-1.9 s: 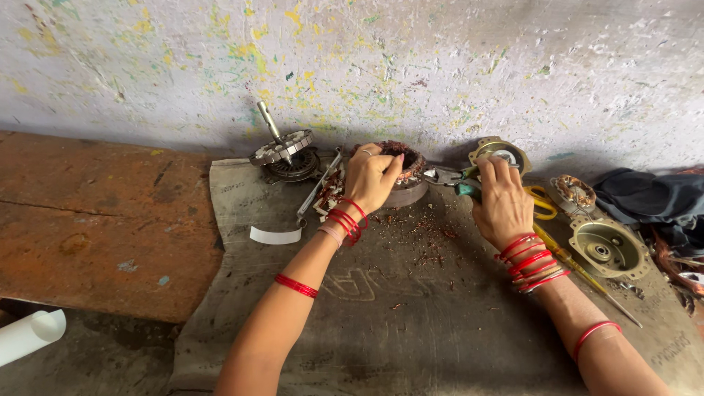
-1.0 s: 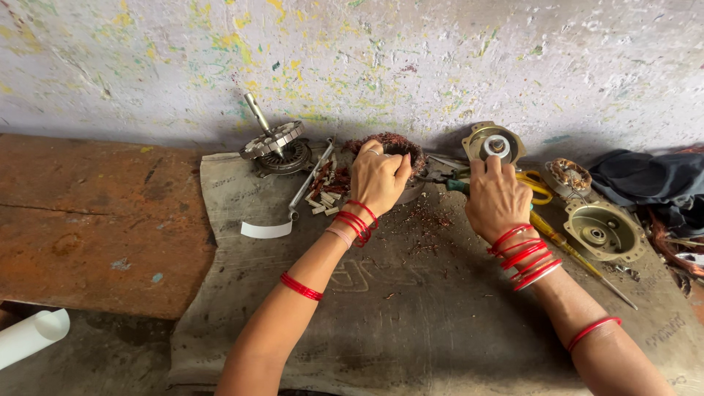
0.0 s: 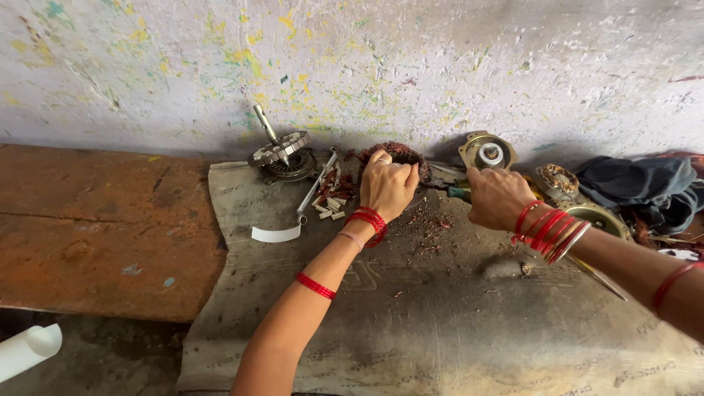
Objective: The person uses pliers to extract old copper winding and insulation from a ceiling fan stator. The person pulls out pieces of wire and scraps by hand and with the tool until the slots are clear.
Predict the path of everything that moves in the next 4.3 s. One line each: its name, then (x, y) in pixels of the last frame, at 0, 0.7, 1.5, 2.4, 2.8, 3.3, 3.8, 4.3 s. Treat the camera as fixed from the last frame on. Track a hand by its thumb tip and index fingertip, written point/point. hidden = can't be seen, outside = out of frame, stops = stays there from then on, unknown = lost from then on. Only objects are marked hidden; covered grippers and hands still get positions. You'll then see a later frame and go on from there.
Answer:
fan stator with copper winding: (395, 174) (396, 172) (393, 172) (392, 175) (393, 175) (394, 176) (400, 174) (379, 161)
green-handled pliers: (462, 190) (465, 188) (462, 188) (462, 197) (468, 191) (480, 205) (474, 166) (468, 174)
left hand: (417, 164)/(404, 184) (414, 172)/(403, 185) (412, 170)/(404, 182) (412, 174)/(402, 187) (411, 176)/(401, 188) (407, 174)/(400, 186) (423, 179)/(409, 180) (363, 137)/(365, 160)
right hand: (483, 204)/(480, 190) (488, 208)/(481, 195) (489, 198)/(492, 192) (482, 211)/(483, 199) (496, 203)/(471, 196) (491, 230)/(473, 228) (468, 173)/(478, 166) (470, 184)/(470, 158)

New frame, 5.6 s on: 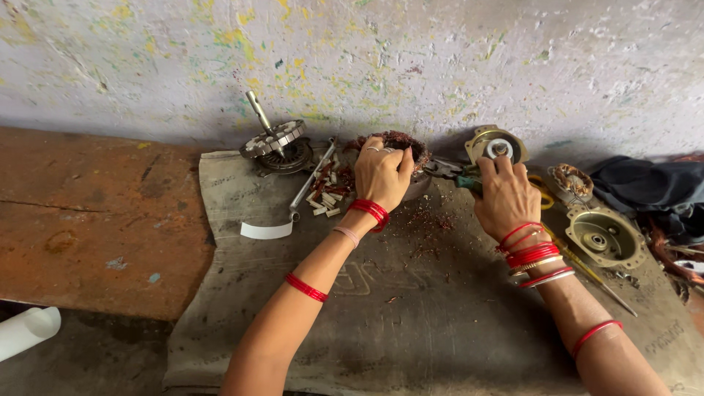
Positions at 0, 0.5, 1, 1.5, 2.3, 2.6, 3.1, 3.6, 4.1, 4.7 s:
green-handled pliers: (468, 178) (466, 184) (463, 187) (459, 189) (468, 184) (473, 185) (467, 192) (465, 200) (470, 195) (462, 187)
left hand: (410, 148)/(397, 172) (416, 151)/(401, 175) (418, 154)/(404, 172) (417, 154)/(405, 173) (418, 162)/(409, 175) stops
right hand: (481, 195)/(482, 163) (488, 192)/(486, 169) (482, 202)/(487, 178) (475, 203)/(486, 184) (493, 205)/(485, 192) (497, 205)/(487, 191) (490, 217)/(492, 198) (489, 222)/(488, 213) (493, 204)/(493, 198) (487, 202)/(492, 183)

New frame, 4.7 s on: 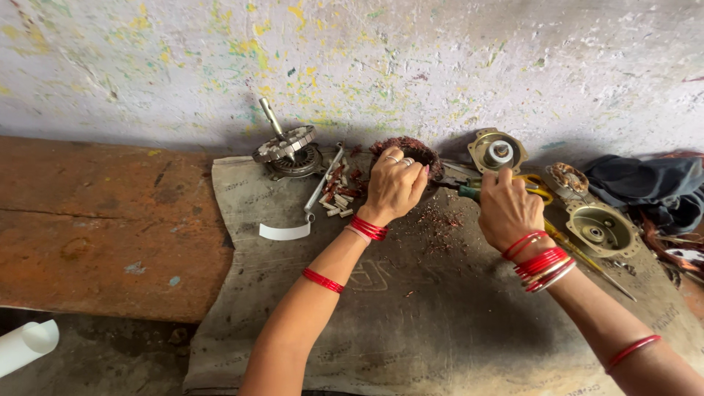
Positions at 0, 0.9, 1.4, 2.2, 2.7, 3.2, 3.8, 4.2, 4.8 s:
green-handled pliers: (471, 189) (474, 189) (474, 188) (469, 200) (469, 203) (487, 196) (485, 195) (473, 190) (468, 192)
right hand: (496, 202)/(499, 184) (492, 199)/(488, 190) (498, 198)/(489, 196) (481, 225)/(485, 197) (486, 231)/(494, 206) (495, 209)/(507, 209) (495, 207)/(506, 182) (493, 202)/(499, 188) (490, 204)/(499, 199)

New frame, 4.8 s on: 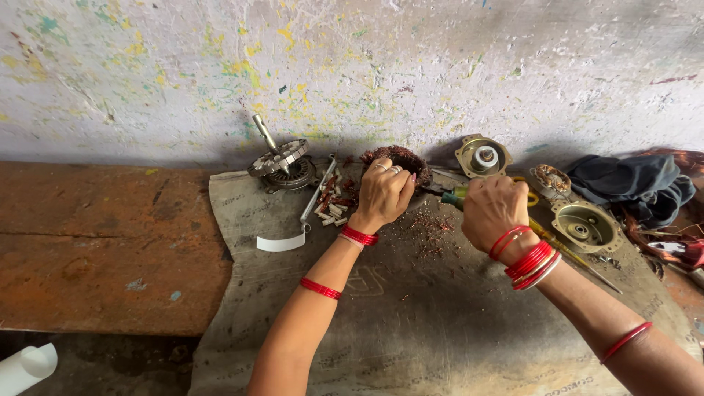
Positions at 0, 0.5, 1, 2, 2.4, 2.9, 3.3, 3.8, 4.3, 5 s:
right hand: (478, 207)/(486, 202) (481, 212)/(482, 195) (485, 211)/(483, 192) (486, 208)/(483, 196) (485, 204)/(487, 193) (489, 216)/(487, 189) (481, 211)/(484, 193) (483, 211)/(483, 199) (497, 206)/(482, 195) (484, 223)/(482, 207)

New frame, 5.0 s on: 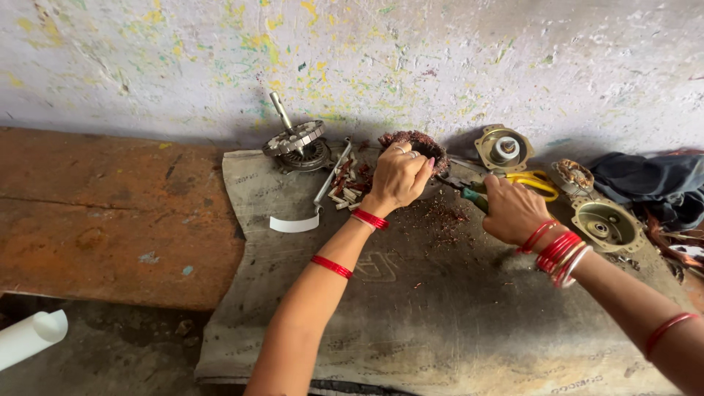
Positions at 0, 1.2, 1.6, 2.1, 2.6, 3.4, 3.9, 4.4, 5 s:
green-handled pliers: (474, 192) (479, 177) (475, 172) (476, 174) (478, 189) (485, 194) stops
left hand: (431, 161)/(419, 178) (401, 124)/(391, 157) (405, 127)/(397, 160) (427, 141)/(413, 173) (440, 155)/(423, 181) (443, 164)/(427, 183) (459, 192)/(475, 153) (465, 186)/(484, 178) (485, 198)/(501, 186)
right hand: (498, 214)/(496, 199) (494, 192)/(496, 167) (504, 181)/(501, 166) (503, 184)/(507, 174) (500, 201)/(508, 193) (510, 207)/(507, 196) (510, 207)/(511, 194) (514, 221)/(519, 193) (507, 219)/(524, 196)

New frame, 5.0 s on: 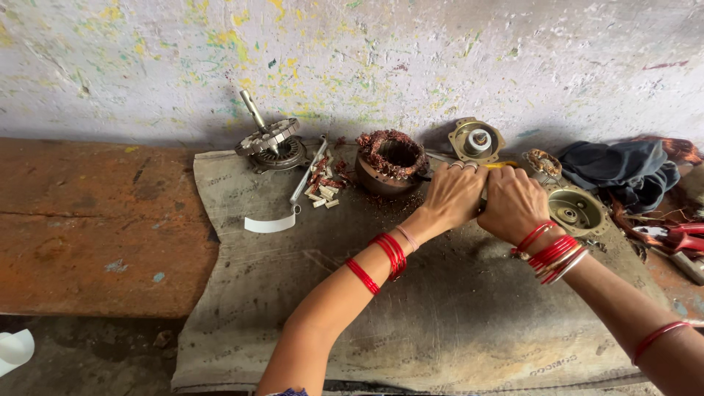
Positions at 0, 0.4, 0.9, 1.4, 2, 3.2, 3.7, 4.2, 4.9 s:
left hand: (462, 189)/(476, 177) (476, 199)/(479, 172) (472, 184)/(477, 177) (486, 194)/(474, 180) (474, 178)/(474, 179) (475, 190)/(470, 180) (472, 179)/(470, 182) (423, 160)/(425, 145) (417, 168)/(407, 177)
right hand: (483, 208)/(498, 186) (479, 217)/(497, 181) (489, 199)/(499, 185) (490, 207)/(498, 183) (492, 196)/(500, 190) (489, 208)/(498, 165) (486, 196)/(492, 176) (492, 199)/(492, 178) (486, 197)/(478, 186)

